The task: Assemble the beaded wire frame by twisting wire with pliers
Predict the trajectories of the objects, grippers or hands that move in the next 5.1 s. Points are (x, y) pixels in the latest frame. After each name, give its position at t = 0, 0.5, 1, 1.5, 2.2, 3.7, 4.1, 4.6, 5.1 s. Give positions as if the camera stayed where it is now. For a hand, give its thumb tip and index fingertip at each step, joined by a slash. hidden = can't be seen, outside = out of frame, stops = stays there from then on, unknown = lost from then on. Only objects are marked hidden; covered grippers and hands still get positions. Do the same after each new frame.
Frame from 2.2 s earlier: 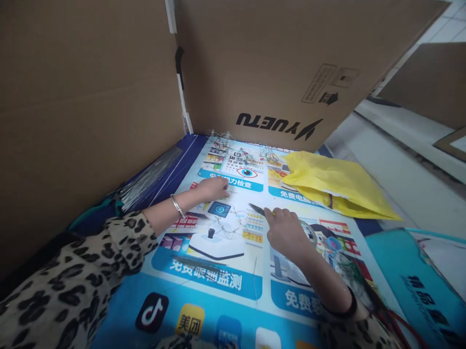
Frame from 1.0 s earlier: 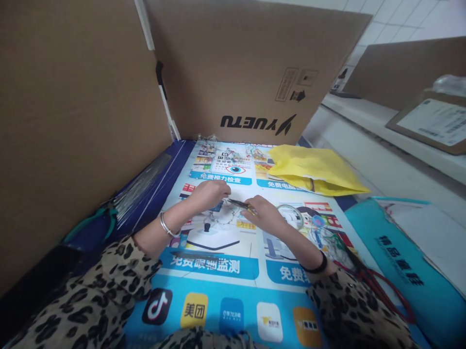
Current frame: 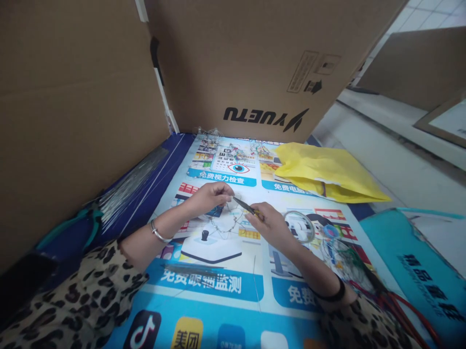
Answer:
left hand: (231, 198)/(231, 197) (233, 205)/(234, 195) (202, 216)/(207, 216) (209, 196)/(213, 199) (207, 206)/(209, 209) (227, 217)/(218, 215) (229, 215)/(223, 212) (226, 210)/(222, 209) (224, 209)/(222, 208)
right hand: (248, 214)/(248, 210) (247, 215)/(247, 210) (247, 216)/(248, 211) (246, 217)/(246, 211) (247, 216)/(247, 209) (239, 210)/(240, 203) (240, 209)/(242, 204) stops

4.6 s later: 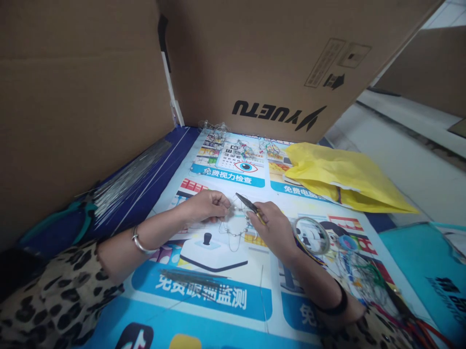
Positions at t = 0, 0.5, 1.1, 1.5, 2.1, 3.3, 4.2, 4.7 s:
beaded wire frame: (234, 224) (232, 224) (229, 228) stops

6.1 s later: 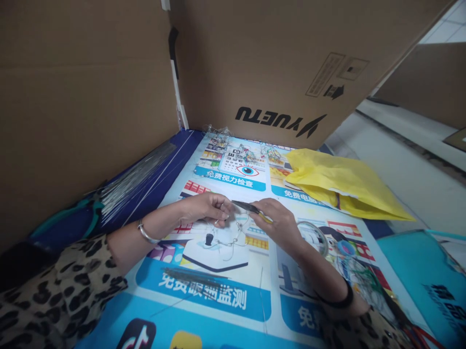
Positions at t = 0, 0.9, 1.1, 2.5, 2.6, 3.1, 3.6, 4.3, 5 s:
left hand: (231, 220)/(232, 214) (231, 219)/(231, 215) (230, 218)/(228, 215) (231, 221)/(231, 217) (230, 220)/(231, 216) (231, 216)/(227, 218) (234, 216)/(227, 223) (231, 216)/(227, 218) (231, 212)/(225, 217)
right hand: (253, 215)/(250, 205) (253, 215)/(252, 207) (254, 216)/(251, 206) (247, 217)/(243, 211) (248, 217)/(244, 211) (251, 216)/(248, 209) (248, 217)/(245, 210) (246, 215)/(243, 209) (252, 222)/(251, 215)

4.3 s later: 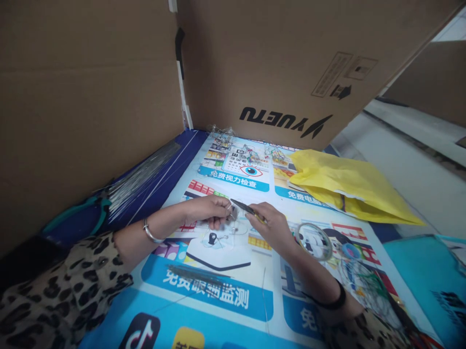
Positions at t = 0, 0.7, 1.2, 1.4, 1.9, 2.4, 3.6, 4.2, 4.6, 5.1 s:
yellow-handled needle-nose pliers: (250, 210) (254, 218) stops
right hand: (249, 215)/(247, 209) (255, 222)/(254, 216) (254, 223)/(253, 215) (253, 223)/(253, 215) (251, 224)/(251, 219) (251, 225)/(248, 221) (253, 226)/(252, 216) (253, 225)/(251, 215) (252, 225)/(249, 217) (255, 224)/(253, 215)

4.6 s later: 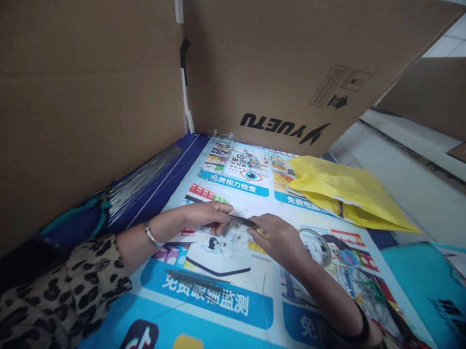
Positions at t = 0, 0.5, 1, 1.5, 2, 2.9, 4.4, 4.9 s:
left hand: (233, 223)/(229, 225) (233, 219)/(231, 221) (237, 215)/(233, 219) (236, 222)/(232, 224) (234, 218)/(229, 222) (237, 216)/(234, 223) (238, 222)/(231, 232) (239, 214)/(234, 215)
right hand: (252, 229)/(249, 222) (255, 229)/(253, 219) (262, 227)/(254, 217) (256, 227)/(254, 218) (251, 220)/(248, 215) (259, 225)/(258, 217) (258, 233)/(262, 233) (257, 231)/(262, 234)

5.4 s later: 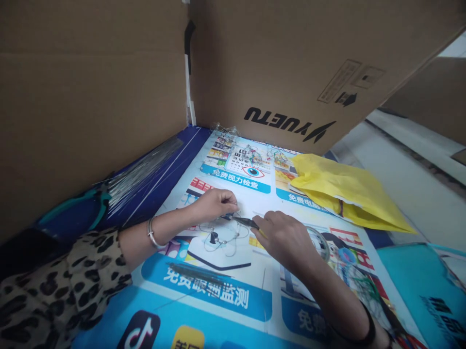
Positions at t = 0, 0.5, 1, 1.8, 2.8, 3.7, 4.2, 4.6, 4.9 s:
yellow-handled needle-nose pliers: (251, 223) (254, 221) (241, 216) (255, 223) (250, 225) (243, 224) (245, 229) stops
beaded wire frame: (225, 235) (226, 230) (224, 230) (227, 233) (225, 236) (227, 240) stops
left hand: (238, 208)/(234, 211) (235, 206)/(231, 207) (236, 205)/(232, 205) (234, 204)/(233, 208) (233, 207)/(227, 211) (232, 209)/(226, 213) stops
right hand: (255, 227)/(259, 227) (256, 223)/(255, 218) (240, 219)/(241, 215) (257, 227)/(258, 221) (254, 229)/(253, 225) (247, 227)/(246, 222) (250, 235)/(253, 236) (249, 234)/(250, 230) (248, 233)/(248, 226)

